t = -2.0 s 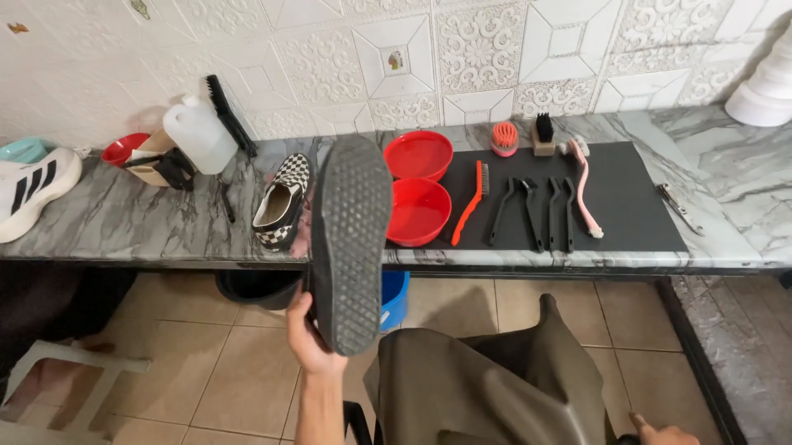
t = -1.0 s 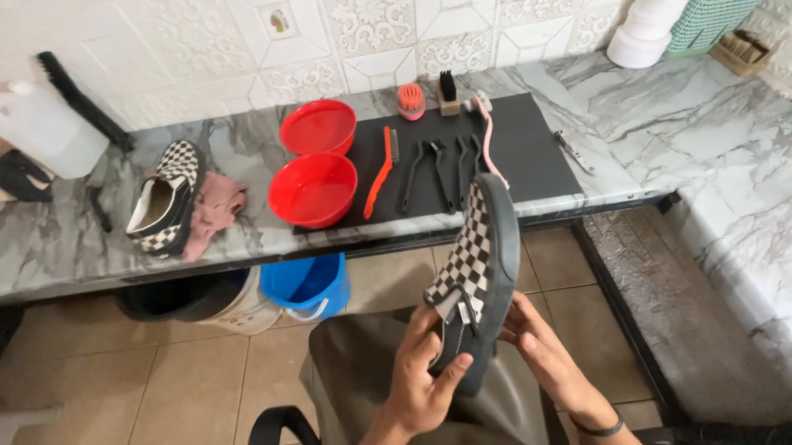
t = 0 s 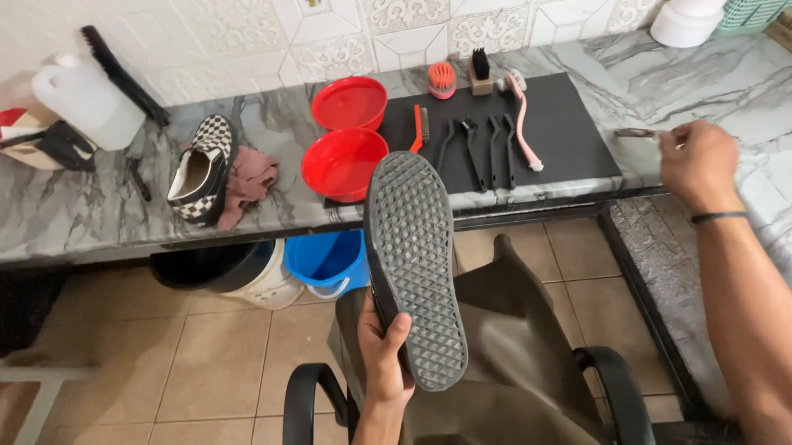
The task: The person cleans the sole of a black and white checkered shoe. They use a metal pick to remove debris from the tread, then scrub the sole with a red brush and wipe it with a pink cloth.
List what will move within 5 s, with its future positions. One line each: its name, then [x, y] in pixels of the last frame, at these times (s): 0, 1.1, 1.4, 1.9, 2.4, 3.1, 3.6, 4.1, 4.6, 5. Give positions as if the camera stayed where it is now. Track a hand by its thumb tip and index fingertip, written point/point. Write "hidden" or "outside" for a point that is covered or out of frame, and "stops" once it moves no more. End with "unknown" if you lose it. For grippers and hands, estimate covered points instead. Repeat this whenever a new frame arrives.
black and white checkered shoe: [415, 266] [426, 293] [421, 298] [425, 296] [426, 298] [428, 299] [422, 295] stops
small metal pick: [648, 133] [506, 351] [499, 353] [512, 342] [500, 344] [511, 347] [500, 342] [504, 345] [488, 344] [488, 343]
left hand: [406, 312]/[394, 272] [445, 373]/[407, 341] [442, 369]/[409, 347] [434, 354]/[410, 338] [441, 355]/[415, 338] [438, 356]/[412, 337] [444, 364]/[410, 348] [441, 361]/[408, 344] [442, 360]/[407, 346] [440, 360]/[409, 339]
right hand: [661, 131]/[670, 143] [496, 353]/[489, 341] [488, 352]/[486, 349] [504, 345]/[499, 351] [495, 339]/[483, 328] [498, 341]/[493, 333] [488, 345]/[479, 338] [496, 340]/[488, 326] [486, 345]/[478, 344] [485, 347]/[477, 346]

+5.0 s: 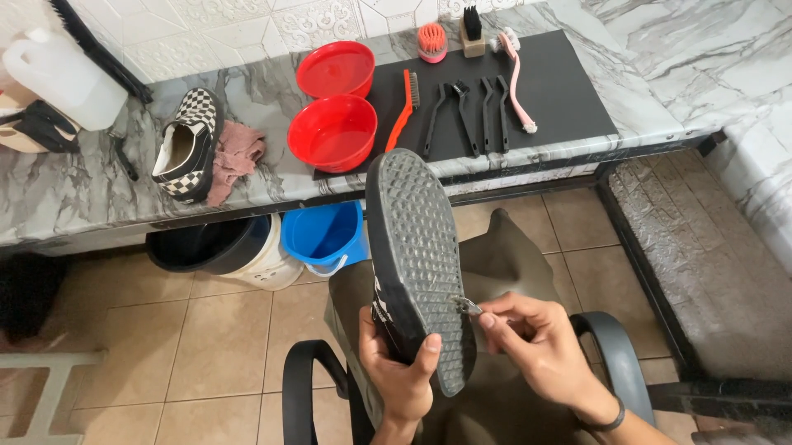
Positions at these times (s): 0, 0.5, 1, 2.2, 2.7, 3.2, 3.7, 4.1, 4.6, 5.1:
black and white checkered shoe: [417, 268] [423, 267] [416, 269] [424, 270] [411, 265] [405, 265] [389, 258] [347, 270] [359, 269] [344, 271]
small metal pick: [486, 314] [505, 307] [498, 318] [488, 336] [492, 345] [485, 347] [509, 342] [473, 374] [477, 363] [485, 351]
left hand: [437, 333]/[406, 313] [434, 328]/[408, 316] [434, 327]/[404, 309] [417, 324]/[405, 284] [427, 315]/[403, 301] [416, 315]/[399, 309] [404, 309]/[376, 290] [366, 321]/[346, 300] [374, 317]/[353, 297] [367, 317]/[346, 302]
right hand: [484, 318]/[475, 319] [499, 311]/[493, 315] [491, 318]/[486, 314] [479, 340]/[477, 329] [483, 345]/[479, 338] [475, 349]/[470, 341] [494, 349]/[488, 346] [463, 375]/[457, 366] [471, 365]/[465, 356] [474, 353]/[470, 345]

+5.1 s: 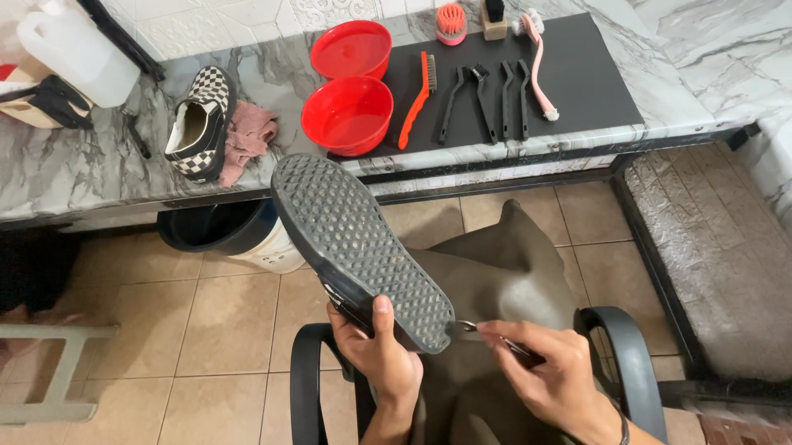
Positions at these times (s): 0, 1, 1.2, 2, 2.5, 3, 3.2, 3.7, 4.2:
black and white checkered shoe: [356, 253] [349, 251] [349, 252] [349, 252] [359, 250] [369, 253] [372, 250] [389, 246] [448, 262]
small metal pick: [497, 339] [483, 352] [484, 342] [485, 340] [495, 324] [499, 320] [495, 317] [511, 336] [532, 276]
left hand: [379, 300]/[358, 285] [380, 305]/[349, 287] [382, 305]/[351, 288] [384, 307]/[351, 289] [375, 305]/[356, 278] [386, 307]/[365, 281] [400, 309]/[367, 284] [395, 309]/[374, 268] [424, 314]/[424, 278]
right hand: [486, 340]/[482, 333] [473, 354]/[464, 345] [478, 344]/[469, 337] [476, 340]/[466, 335] [484, 326]/[478, 318] [489, 321]/[480, 309] [485, 319]/[477, 307] [500, 332]/[488, 327] [517, 275]/[516, 261]

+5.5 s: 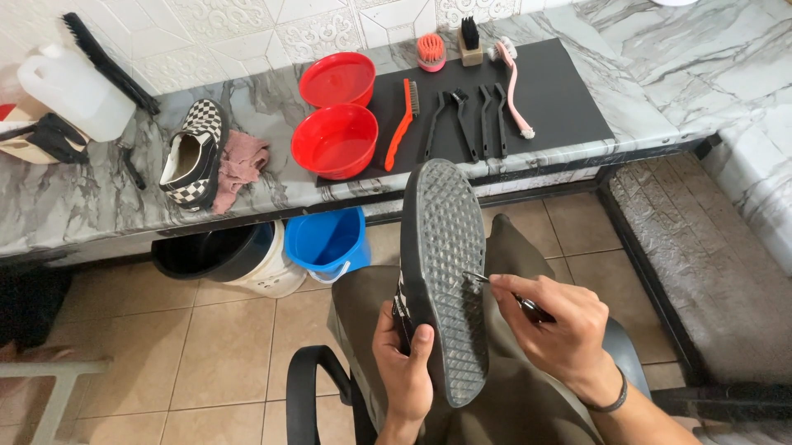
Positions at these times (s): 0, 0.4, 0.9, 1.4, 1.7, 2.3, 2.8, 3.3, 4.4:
small metal pick: [510, 294] [511, 291] [511, 293] [507, 293] [509, 292] [521, 287] [501, 310] [494, 301] [498, 308]
right hand: [497, 284]/[496, 283] [500, 284]/[499, 282] [501, 291]/[498, 286] [497, 292]/[494, 286] [498, 291]/[495, 287] [508, 281]/[505, 278] [488, 307]/[486, 300] stops

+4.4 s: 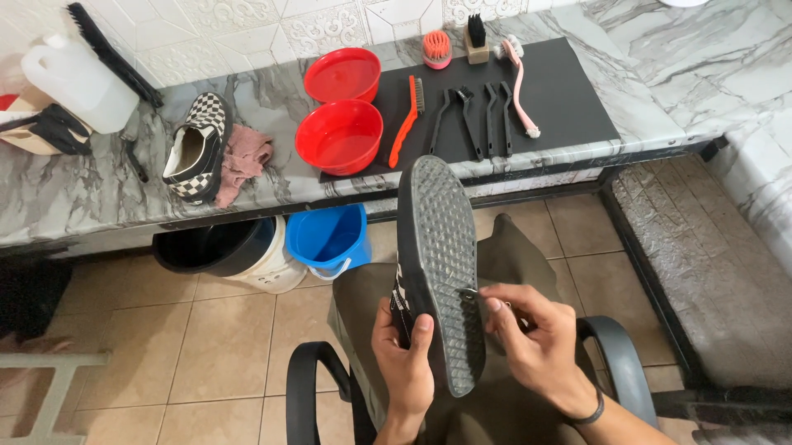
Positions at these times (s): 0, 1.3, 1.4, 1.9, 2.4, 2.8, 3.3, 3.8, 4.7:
small metal pick: [500, 305] [510, 290] [520, 284] [506, 290] [512, 286] [506, 294] [499, 293] [498, 298] [516, 288]
left hand: [426, 314]/[416, 319] [420, 312]/[417, 308] [418, 310]/[415, 309] [423, 311]/[417, 314] [419, 310]/[414, 314] [426, 309]/[419, 316] [421, 308]/[418, 304] [425, 306]/[422, 299] [423, 305]/[416, 303]
right hand: [493, 300]/[484, 295] [504, 282]/[496, 279] [507, 279]/[501, 277] [497, 285]/[492, 280] [501, 282]/[496, 278] [493, 290]/[486, 286] [489, 288]/[479, 285] [490, 292]/[483, 287] [500, 283]/[493, 277]

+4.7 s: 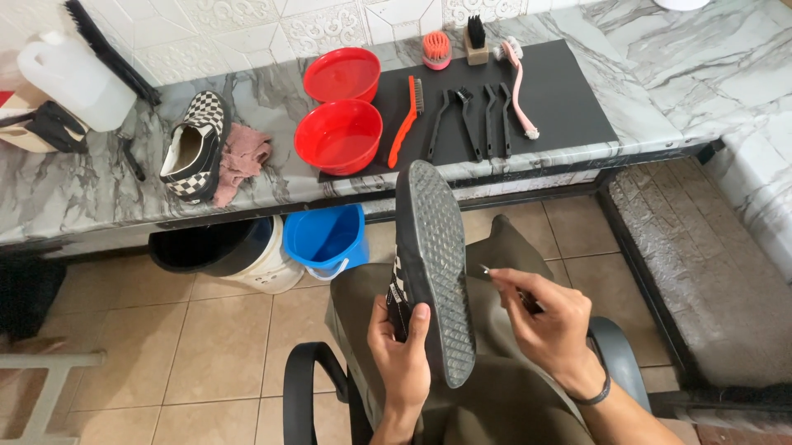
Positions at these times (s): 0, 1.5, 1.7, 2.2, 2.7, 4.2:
black and white checkered shoe: [431, 272] [420, 266] [416, 265] [414, 265] [411, 264] [429, 207]
small metal pick: [514, 287] [485, 299] [490, 309] [489, 306] [503, 292] [559, 82]
left hand: [421, 304]/[414, 302] [413, 314]/[406, 313] [412, 312]/[405, 309] [410, 311]/[401, 311] [406, 310]/[400, 312] [422, 254]/[415, 241]
right hand: [498, 281]/[491, 276] [480, 297]/[478, 316] [476, 309]/[481, 327] [476, 304]/[474, 306] [483, 294]/[481, 297] [553, 86]/[557, 72]

